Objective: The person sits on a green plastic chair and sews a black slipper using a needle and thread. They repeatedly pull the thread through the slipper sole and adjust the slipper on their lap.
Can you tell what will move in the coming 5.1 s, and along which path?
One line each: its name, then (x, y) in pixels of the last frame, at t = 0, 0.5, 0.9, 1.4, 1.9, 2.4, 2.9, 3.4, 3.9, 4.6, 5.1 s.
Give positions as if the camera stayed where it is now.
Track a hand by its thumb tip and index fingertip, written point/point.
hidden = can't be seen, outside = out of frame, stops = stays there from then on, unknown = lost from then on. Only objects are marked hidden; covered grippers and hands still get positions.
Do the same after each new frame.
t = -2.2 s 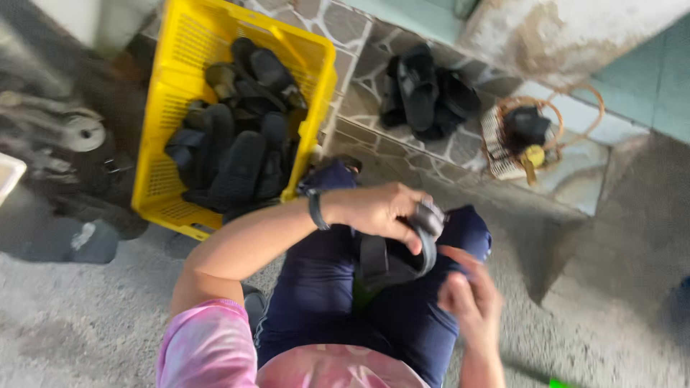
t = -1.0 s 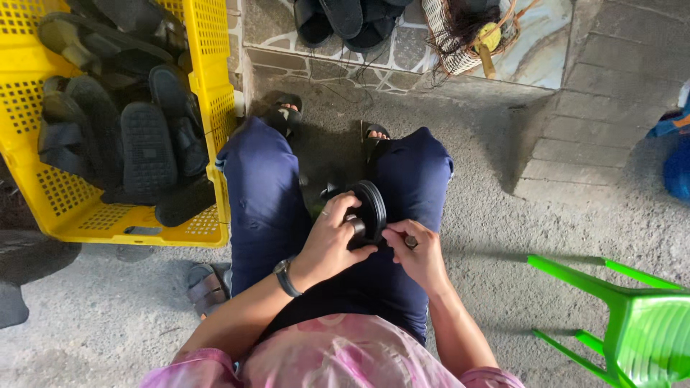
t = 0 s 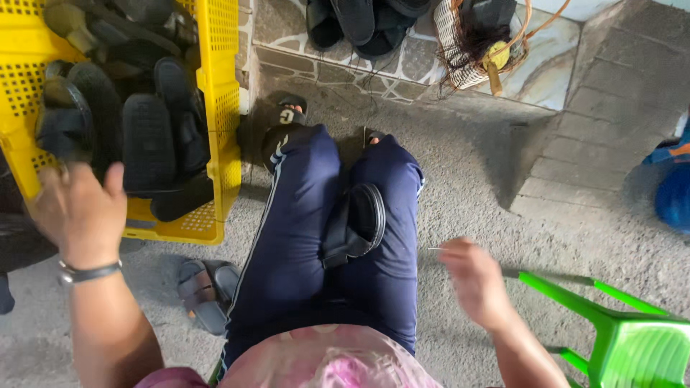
black slipper: (356, 224) (362, 214) (364, 215) (355, 222) (367, 208) (367, 214) (368, 211) stops
sewing awl needle: (442, 249) (390, 225) (386, 221) (379, 227) (387, 226) (391, 225) (390, 223) (383, 222) stops
black thread: (404, 246) (369, 225) (310, 224) (254, 223) (242, 226) (243, 221) stops
left hand: (123, 165)/(110, 166) (368, 250)/(362, 183) (377, 246)/(370, 188) (187, 203)/(175, 202) (383, 241)/(364, 213) (383, 244)/(369, 206) (382, 242)/(368, 206) (385, 245)/(376, 206) (374, 247)/(355, 233) (378, 247)/(370, 208) (372, 257)/(370, 251)
right hand: (465, 279)/(449, 263) (407, 238)/(386, 225) (399, 234)/(375, 222) (393, 243)/(387, 228) (409, 242)/(389, 227) (416, 241)/(388, 224) (414, 237)/(389, 224) (391, 236)/(380, 226) (392, 238)/(383, 227) (392, 237)/(377, 223) (391, 237)/(389, 226)

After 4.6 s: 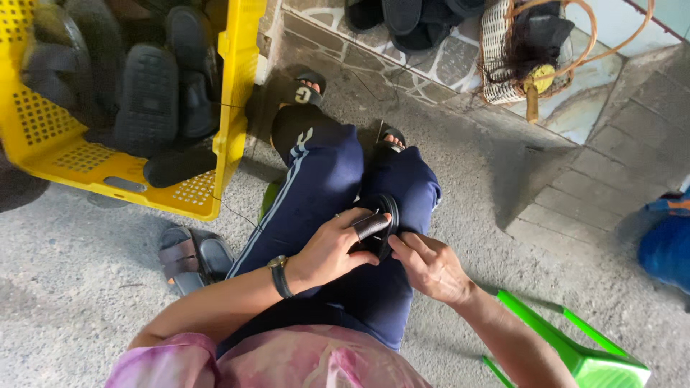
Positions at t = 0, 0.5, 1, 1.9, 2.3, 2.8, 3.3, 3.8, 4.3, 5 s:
black slipper: (378, 226) (377, 227) (377, 230) (375, 230) (376, 226) (379, 228) (374, 232) (371, 233) (371, 233) (365, 218)
sewing awl needle: (388, 240) (391, 243) (391, 243) (390, 245) (396, 252) (396, 252) (406, 267) (386, 265) (389, 252) (393, 232)
black thread: (246, 219) (244, 219) (369, 238) (372, 240) (383, 252) (382, 251) (387, 258) (368, 264) (419, 266) (362, 200)
left hand: (384, 269)/(384, 226) (378, 281)/(377, 273) (375, 277)/(364, 255) (377, 270)/(366, 254) (373, 275)/(387, 257) (375, 266)/(375, 246) (378, 241)/(367, 222) (369, 284)/(366, 277) (241, 170)/(225, 159) (370, 164)/(378, 178)
right hand: (399, 257)/(388, 242) (399, 259)/(400, 248) (404, 262)/(395, 246) (401, 258)/(396, 248) (397, 260)/(400, 249) (405, 263)/(395, 251) (391, 274)/(392, 267) (375, 275)/(377, 271) unknown

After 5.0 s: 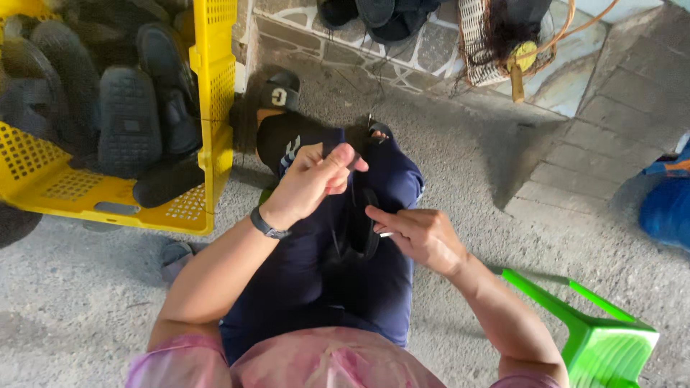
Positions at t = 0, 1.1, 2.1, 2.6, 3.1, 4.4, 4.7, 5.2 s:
black slipper: (357, 224) (357, 237) (356, 236) (357, 233) (357, 233) (357, 233) (349, 237) (357, 242)
sewing awl needle: (388, 234) (383, 239) (423, 252) (372, 256) (423, 244) (403, 233) (391, 234) (387, 233)
black thread: (354, 205) hidden (400, 247) (356, 256) (396, 245) (377, 237) (374, 236) (370, 234)
left hand: (357, 169)/(368, 181) (374, 257)/(361, 231) (348, 232)/(355, 226) (359, 262)/(357, 243) (325, 226)/(314, 190) (228, 163)/(219, 155) (353, 242)/(346, 212) (380, 259)/(366, 234)
right hand: (383, 236)/(371, 221) (395, 248)/(382, 241) (448, 282)/(422, 249) (371, 264)/(371, 260) (423, 263)/(432, 226) (407, 249)/(396, 238) (410, 245)/(386, 236) (396, 242)/(389, 237)

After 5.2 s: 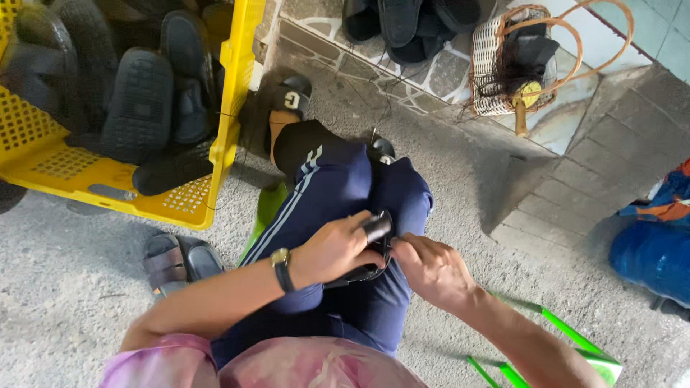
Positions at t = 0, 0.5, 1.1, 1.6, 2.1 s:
sewing awl needle: (392, 246) (398, 250) (403, 253) (417, 262) (402, 264)
black thread: (379, 245) (374, 243) (382, 246) (380, 253) (377, 261)
left hand: (384, 271)/(373, 245) (370, 258)/(372, 248) (357, 269)/(375, 262) (386, 273)/(388, 249) (378, 283)/(377, 259)
right hand: (401, 255)/(395, 250) (397, 262)/(397, 245) (398, 265)/(398, 242) (443, 284)/(405, 260) (389, 268)/(381, 267)

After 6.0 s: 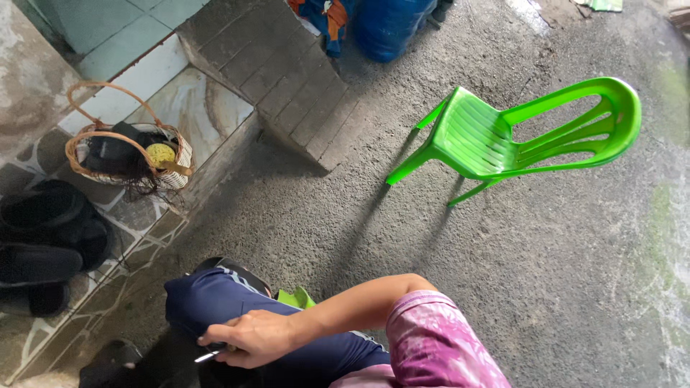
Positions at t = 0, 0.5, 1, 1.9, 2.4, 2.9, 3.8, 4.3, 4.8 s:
black slipper: (224, 372) (224, 372) (224, 372) (224, 372) (208, 370) outside outside outside outside
sewing awl needle: (210, 354) (229, 332) (208, 350) (227, 350) (226, 357) (220, 367) (236, 361) (235, 387) (230, 382)
black thread: hidden (181, 369) outside outside outside outside (225, 376) outside (253, 341)
right hand: (222, 363)/(202, 346) (225, 351)/(215, 334) (225, 383)/(203, 351) (235, 354)/(216, 373) (239, 345)/(205, 374) (240, 364)/(216, 365) (239, 374)/(230, 373) outside unknown

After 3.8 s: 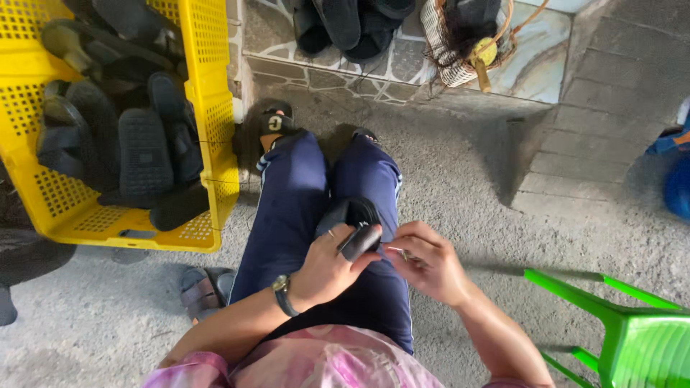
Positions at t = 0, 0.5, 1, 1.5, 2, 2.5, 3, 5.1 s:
sewing awl needle: (401, 252) (397, 270) (394, 261) (392, 253) (408, 236) (407, 235) (378, 236) (445, 246)
black thread: (384, 248) (362, 264) (411, 253) (372, 226) (385, 241) hidden hidden (402, 231)
left hand: (385, 258)/(370, 238) (365, 268)/(366, 243) (239, 176)/(224, 179) (345, 242)/(355, 261) (369, 253)/(363, 246) (344, 228)/(340, 209) (366, 245)/(349, 238) (300, 226)/(278, 163)
right hand: (392, 260)/(390, 252) (378, 269)/(368, 269) unknown

